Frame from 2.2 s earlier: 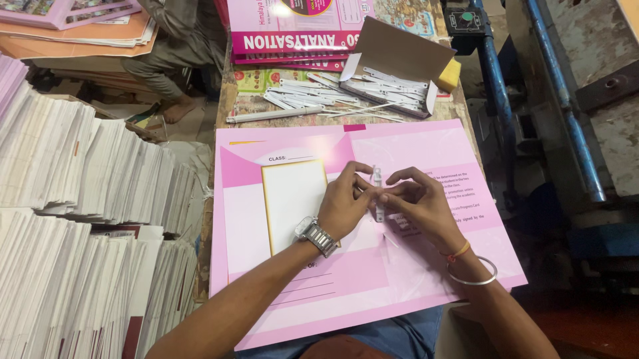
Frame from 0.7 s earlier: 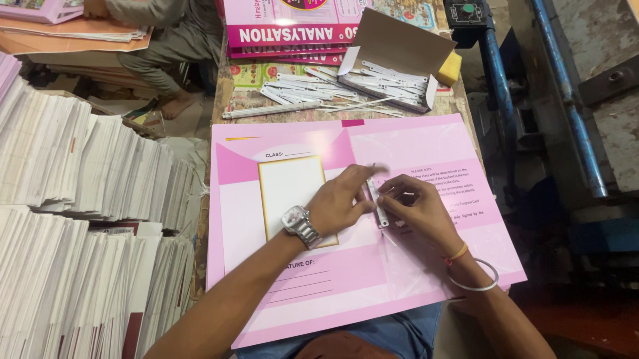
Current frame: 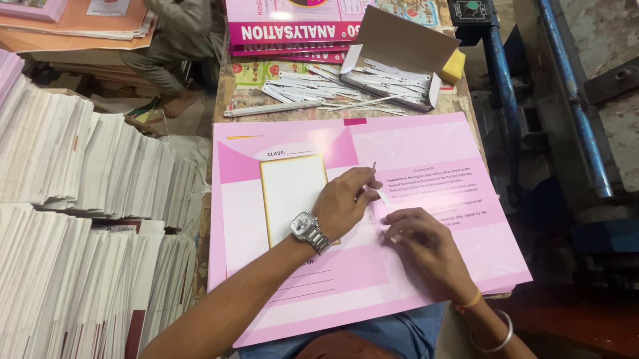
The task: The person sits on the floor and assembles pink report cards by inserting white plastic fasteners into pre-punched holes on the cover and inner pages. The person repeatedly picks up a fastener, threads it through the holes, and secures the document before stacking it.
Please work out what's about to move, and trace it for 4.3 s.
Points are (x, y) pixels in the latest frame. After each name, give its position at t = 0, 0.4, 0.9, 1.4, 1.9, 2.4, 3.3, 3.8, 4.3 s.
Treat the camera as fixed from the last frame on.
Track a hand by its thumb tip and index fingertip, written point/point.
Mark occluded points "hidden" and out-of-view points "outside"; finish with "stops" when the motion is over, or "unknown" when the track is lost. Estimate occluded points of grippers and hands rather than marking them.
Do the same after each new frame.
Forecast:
white plastic fastener bar: (382, 194) (383, 195) (380, 197) (381, 201) (378, 202) (374, 201) (375, 204) stops
left hand: (373, 193)/(374, 181) (371, 192)/(372, 177) (371, 195)/(375, 188) (382, 211)/(373, 194) (382, 216)/(374, 195) (377, 221)/(375, 203) (377, 232)/(377, 197) (378, 235)/(378, 200) (373, 230)/(369, 216)
right hand: (393, 236)/(388, 233) (396, 250)/(380, 243) (390, 224)/(406, 211) (390, 227)/(404, 212) (391, 230)/(392, 213) (387, 229)/(384, 224) (385, 232)/(386, 217) (385, 225)/(384, 216) (382, 226)/(384, 215)

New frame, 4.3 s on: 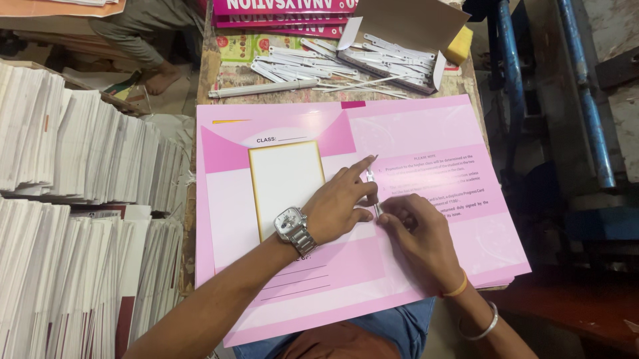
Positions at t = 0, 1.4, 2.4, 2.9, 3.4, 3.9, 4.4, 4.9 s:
left hand: (371, 220)/(367, 205) (373, 187)/(368, 158) (370, 195)/(372, 140) (370, 197)/(374, 144) (367, 186)/(370, 137) (364, 183)/(370, 139) stops
right hand: (381, 217)/(383, 205) (380, 168)/(386, 163) (371, 169)/(371, 152) (379, 182)/(379, 177) (379, 183)/(373, 164) (388, 203)/(366, 172) (367, 175)/(369, 162) (365, 181)/(362, 168)

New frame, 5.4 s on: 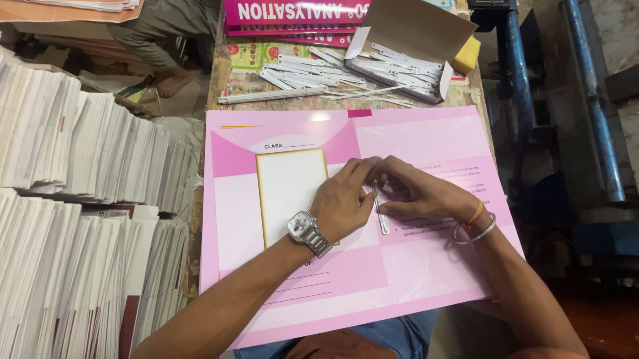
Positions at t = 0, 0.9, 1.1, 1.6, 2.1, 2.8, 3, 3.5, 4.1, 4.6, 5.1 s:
pink report card folder: (361, 217) (361, 217) (361, 217) (361, 217) (361, 217) (361, 217) (361, 217) (367, 223) (429, 277) (422, 231) (407, 211)
left hand: (371, 196)/(376, 160) (374, 201)/(378, 199) (374, 201)/(380, 199) (365, 187)/(356, 170) (367, 182)/(363, 174) (367, 189)/(367, 179) (368, 188)/(368, 181) (267, 217)/(267, 196) (316, 336)/(294, 245) (373, 248)/(347, 222) (356, 255)/(341, 219)
right hand: (380, 213)/(372, 181) (383, 211)/(382, 185) (379, 206)/(380, 184) (381, 192)/(384, 175) (372, 188)/(376, 163) (381, 195)/(378, 170) (378, 201)/(375, 171) (326, 330)/(309, 300) outside (458, 303)/(470, 285) (372, 319)/(387, 274)

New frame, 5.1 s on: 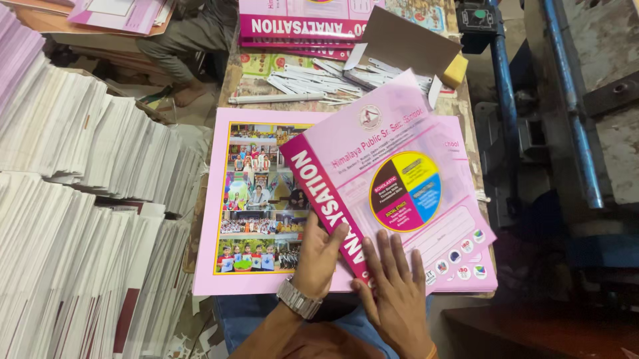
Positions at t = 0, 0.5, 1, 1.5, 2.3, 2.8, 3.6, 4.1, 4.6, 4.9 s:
pink report card folder: (389, 184) (392, 163) (375, 162) outside outside (311, 1) outside stops
pink report card folder: (334, 204) (334, 204) (334, 204) (334, 204) (334, 204) (334, 204) (334, 204) (350, 205) (350, 194) (358, 207)
left hand: (346, 224)/(335, 196) (309, 222)/(306, 217) (292, 215)/(279, 196) (279, 28)/(260, 18) (268, 28)/(250, 24) (258, 32)/(247, 29) (288, 106)/(279, 90) (314, 145)/(304, 130) (276, 145)/(276, 135) (314, 152)/(307, 127)
right hand: (361, 289)/(374, 245) (419, 274)/(449, 260) (413, 253)/(478, 234) (427, 23)/outside (383, 5)/outside (369, 19)/(378, 11) (394, 159)/(381, 125) (357, 292)/(350, 271) (383, 265)/(387, 259) (404, 296)/(412, 291)

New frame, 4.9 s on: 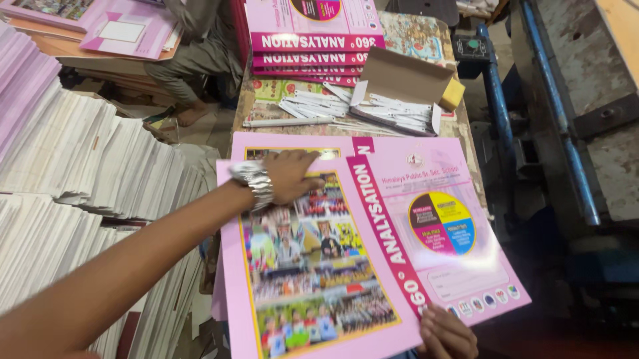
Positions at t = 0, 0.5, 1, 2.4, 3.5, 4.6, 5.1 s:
pink report card folder: (374, 244) (369, 237) (360, 230) (366, 242) (367, 236) (374, 217) (377, 215)
left hand: (326, 183)/(318, 155) (364, 134)/(351, 154) (353, 145)/(332, 153) (350, 162)/(340, 139) (350, 152)/(332, 141) (349, 138)/(328, 128) (344, 139)/(327, 132)
right hand: (419, 332)/(427, 328) (396, 329)/(399, 328) (385, 323)/(385, 300) (361, 130)/(358, 121) (380, 207)/(386, 206) (388, 235)/(387, 231) (382, 233)/(384, 224)

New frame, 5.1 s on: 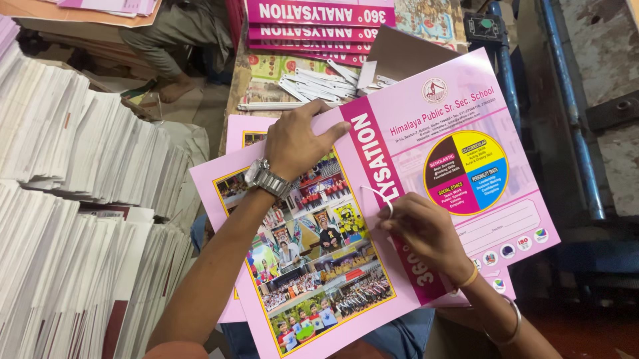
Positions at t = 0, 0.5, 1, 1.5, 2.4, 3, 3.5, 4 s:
pink report card folder: (371, 204) (371, 207) (369, 206) (367, 208) (372, 204) (376, 205) (376, 195) (390, 186)
thin white plastic fastener strip: (384, 200) (388, 205) (391, 230) (406, 223) (374, 215) (330, 244) (377, 202) hidden
left hand: (350, 126)/(330, 117) (346, 126)/(327, 118) (343, 127)/(326, 118) (341, 127)/(324, 118) (354, 128)/(334, 115) (360, 130)/(337, 116) (359, 129)/(338, 119) (385, 121)/(357, 116)
right hand: (386, 228)/(387, 219) (386, 226)/(386, 215) (391, 232)/(387, 225) (398, 243)/(391, 236) (376, 219)/(387, 179) (355, 266)/(330, 236) (386, 227)/(378, 207) (394, 200)/(394, 186)

